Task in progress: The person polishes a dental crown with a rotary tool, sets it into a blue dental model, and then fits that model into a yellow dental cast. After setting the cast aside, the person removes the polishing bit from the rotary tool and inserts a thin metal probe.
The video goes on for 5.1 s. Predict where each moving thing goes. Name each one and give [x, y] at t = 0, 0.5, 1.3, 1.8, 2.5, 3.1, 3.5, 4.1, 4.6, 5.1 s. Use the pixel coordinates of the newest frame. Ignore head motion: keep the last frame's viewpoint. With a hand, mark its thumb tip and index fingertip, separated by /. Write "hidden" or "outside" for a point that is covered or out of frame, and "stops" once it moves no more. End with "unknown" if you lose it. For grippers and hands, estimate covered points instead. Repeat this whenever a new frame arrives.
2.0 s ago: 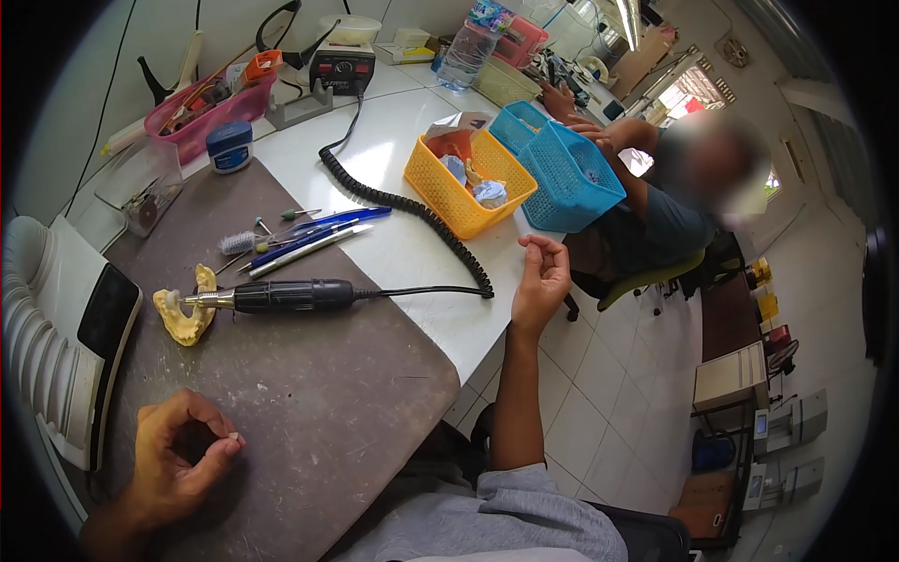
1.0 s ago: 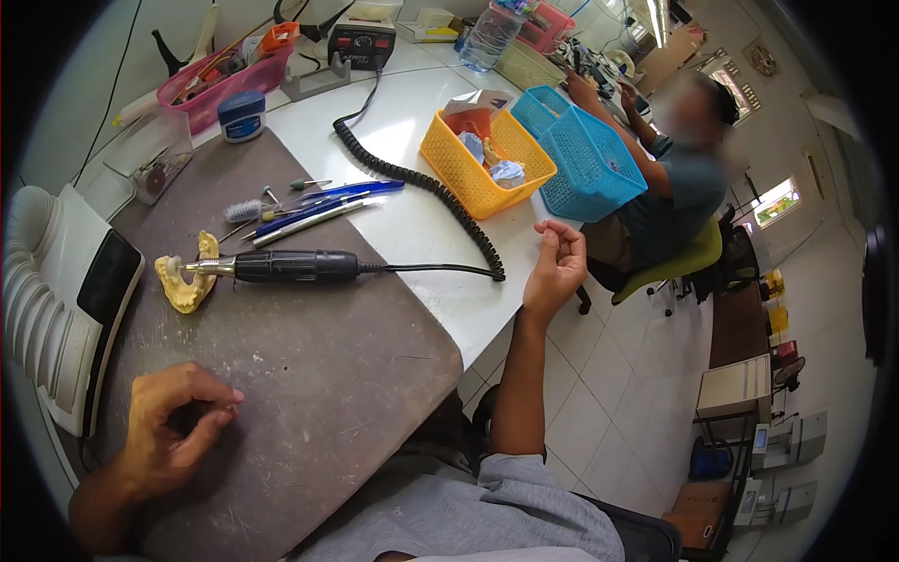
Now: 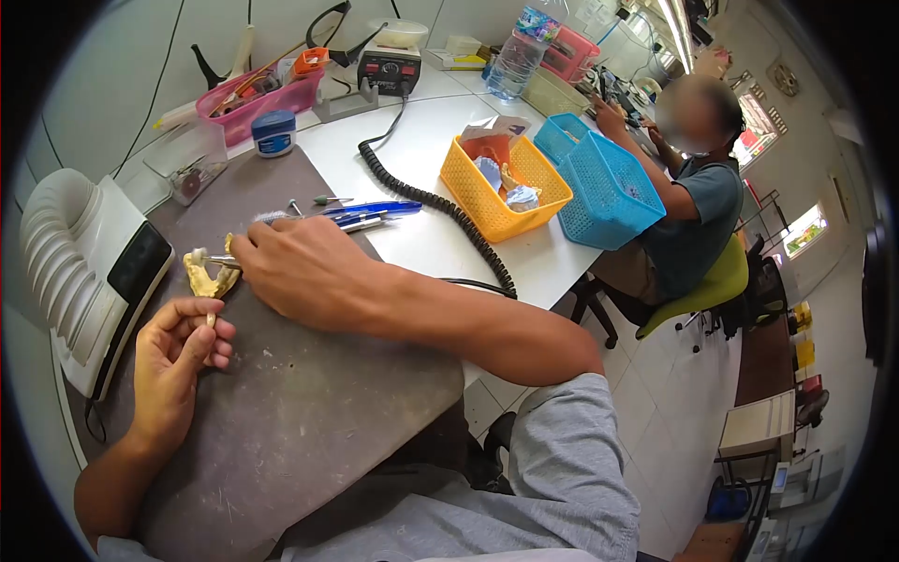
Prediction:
black rotary tool with polishing wheel: [288, 267] [285, 257] [284, 283] [274, 281] [272, 272] [231, 301] [238, 310] [239, 308] [236, 299] [234, 310]
small ivory dental crown: [211, 319] [207, 318] [196, 322] [198, 322] [170, 325] [160, 346] stops
left hand: [209, 325]/[217, 305] [206, 323]/[207, 313] [192, 331]/[200, 317] [194, 334]/[204, 321] [168, 332]/[177, 321] [157, 360]/[170, 346] [159, 360]/[170, 351] unknown
right hand: [264, 273]/[261, 251] [240, 283]/[273, 263] [240, 349]/[281, 302] [233, 342]/[273, 300] [228, 341]/[265, 292] [198, 375]/[231, 322] [205, 386]/[235, 328] [204, 376]/[225, 323] [201, 379]/[234, 316] [197, 381]/[236, 326]

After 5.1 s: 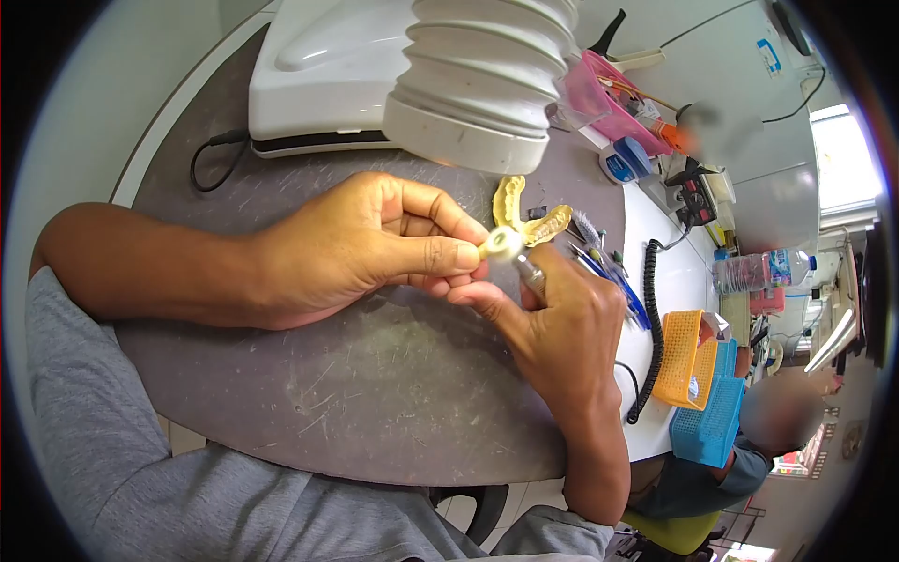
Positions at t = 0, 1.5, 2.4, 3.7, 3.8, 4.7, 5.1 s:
black rotary tool with polishing wheel: [534, 278] [551, 314] [547, 321] [555, 321] [556, 319] [549, 291] [534, 291]
small ivory dental crown: [482, 251] hidden hidden [465, 258] [467, 258] [489, 254] [484, 259]
left hand: [475, 257]/[478, 258] [476, 263]/[454, 239] [475, 268]/[450, 242] [480, 265]/[462, 247] [483, 267]/[467, 251] [475, 253]/[480, 263] [479, 259]/[483, 268]
right hand: [449, 299]/[534, 299] [464, 319]/[523, 301] [458, 325]/[518, 304] [462, 326]/[529, 300] [473, 315]/[533, 294] [458, 304]/[539, 313] [450, 303]/[533, 314]

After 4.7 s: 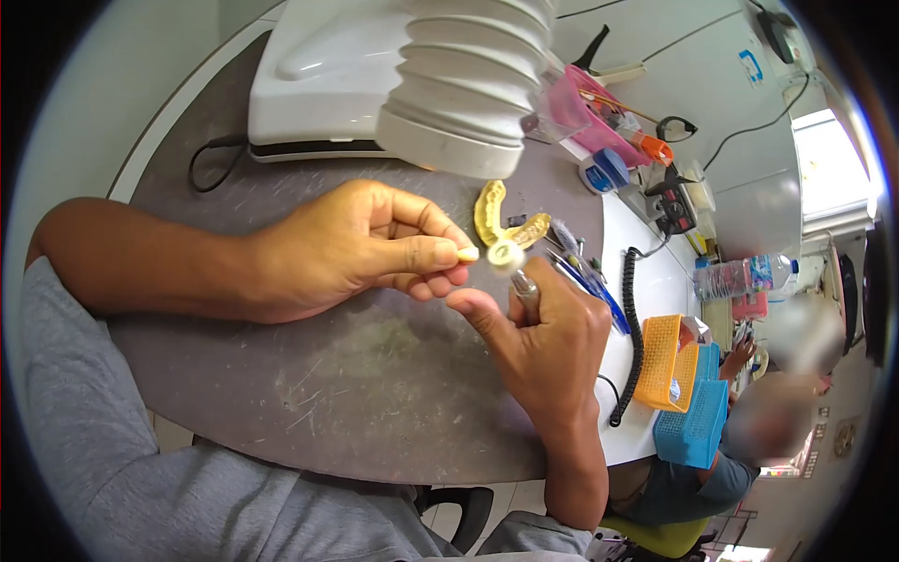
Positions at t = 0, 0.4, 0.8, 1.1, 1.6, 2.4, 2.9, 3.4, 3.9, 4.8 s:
black rotary tool with polishing wheel: [527, 291] [512, 291] [507, 300] [504, 304] [517, 302] [543, 320] [552, 322] [517, 292] [513, 293] [526, 290]
left hand: [456, 252]/[461, 264] [460, 258]/[463, 269] [460, 262]/[463, 268] stops

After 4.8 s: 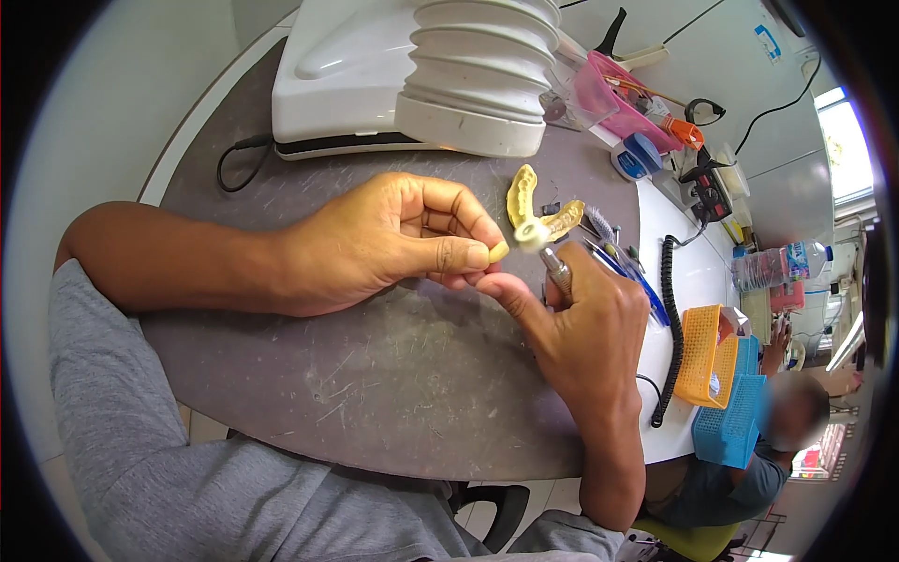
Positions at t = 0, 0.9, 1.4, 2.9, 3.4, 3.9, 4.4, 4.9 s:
black rotary tool with polishing wheel: [560, 277] [571, 270] [551, 284] [543, 308] [543, 308] [543, 308] [543, 308] [577, 246]
small ivory dental crown: [499, 251] [495, 240] [494, 233] [494, 251] [499, 257] [496, 253] [490, 241] [489, 232]
left hand: [487, 254]/[492, 252] [486, 247]/[489, 243] [486, 233]/[493, 230] [493, 237]/[504, 248] [494, 243]/[501, 257] [486, 261]/[504, 237] [486, 252]/[501, 241] [483, 234]/[505, 227]
right hand: [477, 290]/[559, 298] [507, 271]/[566, 282] [534, 286]/[558, 285] [489, 271]/[511, 257] [499, 267]/[516, 259] [496, 271]/[514, 252] [505, 275]/[546, 253] [570, 250]/[584, 262]

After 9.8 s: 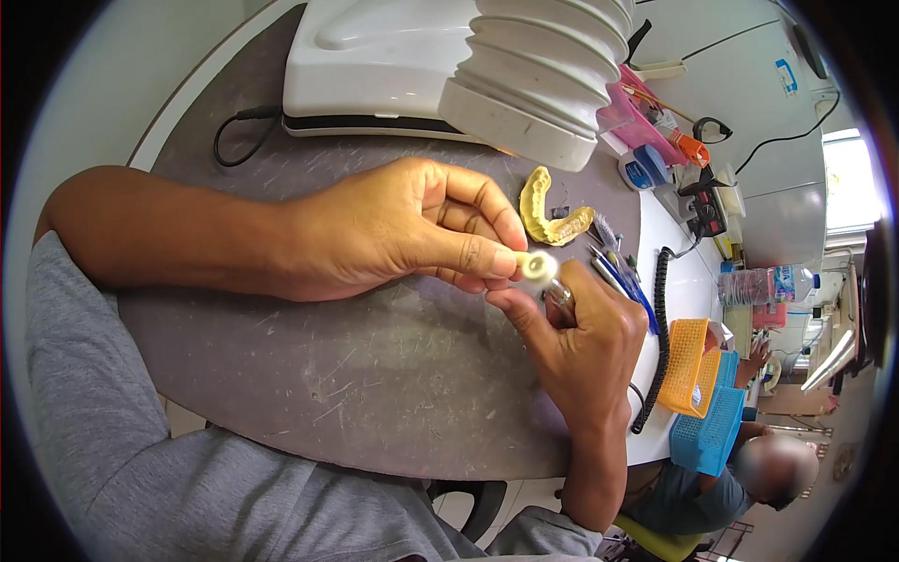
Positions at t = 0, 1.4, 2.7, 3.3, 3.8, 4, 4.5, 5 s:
small ivory dental crown: [520, 261] [519, 257] [502, 211] [509, 237] [510, 246] stops
left hand: [519, 260]/[522, 255] [517, 262]/[513, 265] [504, 198]/[508, 194] [514, 231]/[522, 244] [512, 250]/[518, 248] [506, 263]/[508, 258] [506, 248]/[510, 246] [506, 257]/[502, 253]
right hand: [485, 301]/[557, 315] [480, 305]/[552, 319] [494, 302]/[554, 317] [489, 293]/[562, 309] [479, 297]/[554, 311] [472, 295]/[547, 309] [479, 296]/[548, 307] [489, 285]/[550, 297]

